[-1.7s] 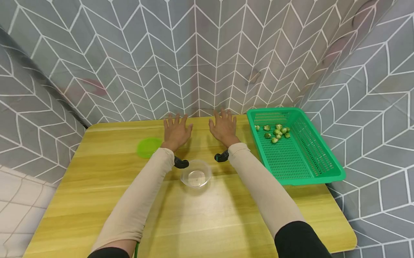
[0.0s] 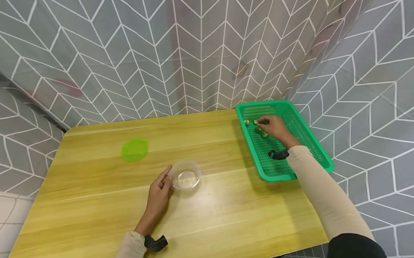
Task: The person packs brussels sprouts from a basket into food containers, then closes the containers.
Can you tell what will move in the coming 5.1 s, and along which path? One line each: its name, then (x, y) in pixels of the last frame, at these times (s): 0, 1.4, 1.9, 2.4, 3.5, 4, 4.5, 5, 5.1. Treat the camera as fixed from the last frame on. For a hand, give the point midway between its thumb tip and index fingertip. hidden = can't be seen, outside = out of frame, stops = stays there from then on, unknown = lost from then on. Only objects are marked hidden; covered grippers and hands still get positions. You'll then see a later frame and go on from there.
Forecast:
small dark green brussels sprout: (258, 130) (259, 126) (255, 121) (244, 125) (210, 147) (197, 156) (184, 166) (176, 175) (176, 175)
right hand: (257, 123) (258, 124) (255, 121) (244, 124) (208, 147) (194, 157) (182, 168) (173, 176) (173, 177)

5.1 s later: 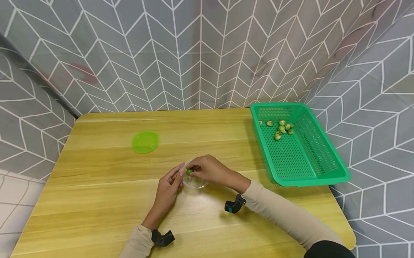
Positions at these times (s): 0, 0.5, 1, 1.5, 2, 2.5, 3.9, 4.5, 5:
right hand: (186, 174) (186, 177) (186, 177) (193, 165) (221, 143) (242, 134) (278, 131) stops

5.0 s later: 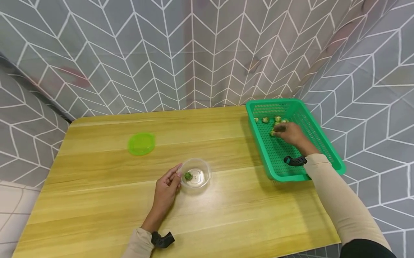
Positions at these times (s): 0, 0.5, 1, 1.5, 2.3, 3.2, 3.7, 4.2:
light green brussels sprout: (273, 133) (269, 132) (268, 134) (271, 129) (258, 124) (227, 141) (212, 153) (199, 164)
right hand: (274, 131) (271, 132) (269, 133) (271, 128) (258, 124) (227, 141) (211, 154) (197, 165)

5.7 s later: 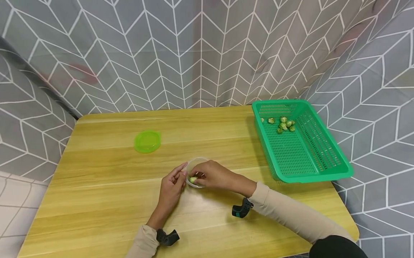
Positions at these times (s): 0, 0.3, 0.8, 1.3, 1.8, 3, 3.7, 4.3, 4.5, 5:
right hand: (190, 182) (190, 183) (191, 182) (190, 181) (199, 169) (261, 116) (266, 116) (265, 119) stops

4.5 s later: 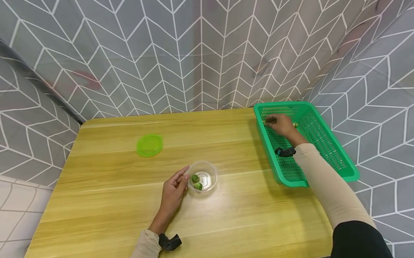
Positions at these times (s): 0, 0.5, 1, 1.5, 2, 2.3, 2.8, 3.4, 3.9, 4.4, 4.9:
brussels sprout with pale stem: (265, 123) (265, 124) (265, 124) (265, 124) (266, 122) (270, 123) (271, 121) (264, 119) (248, 127) (233, 139) (217, 152)
right hand: (266, 122) (265, 122) (265, 123) (265, 124) (268, 123) (272, 122) (273, 121) (266, 118) (251, 126) (234, 138) (218, 151)

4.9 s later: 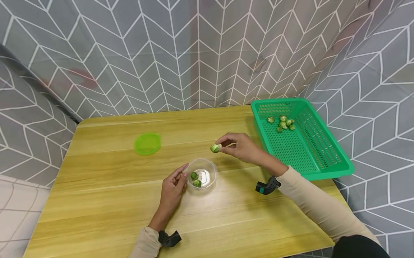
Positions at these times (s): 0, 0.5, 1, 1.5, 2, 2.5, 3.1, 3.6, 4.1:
brussels sprout with pale stem: (215, 148) (206, 158) (199, 165) (196, 169) (195, 170) (201, 170) stops
right hand: (216, 148) (207, 158) (200, 166) (196, 170) (195, 170) (199, 164) (217, 146) (236, 133) (255, 122)

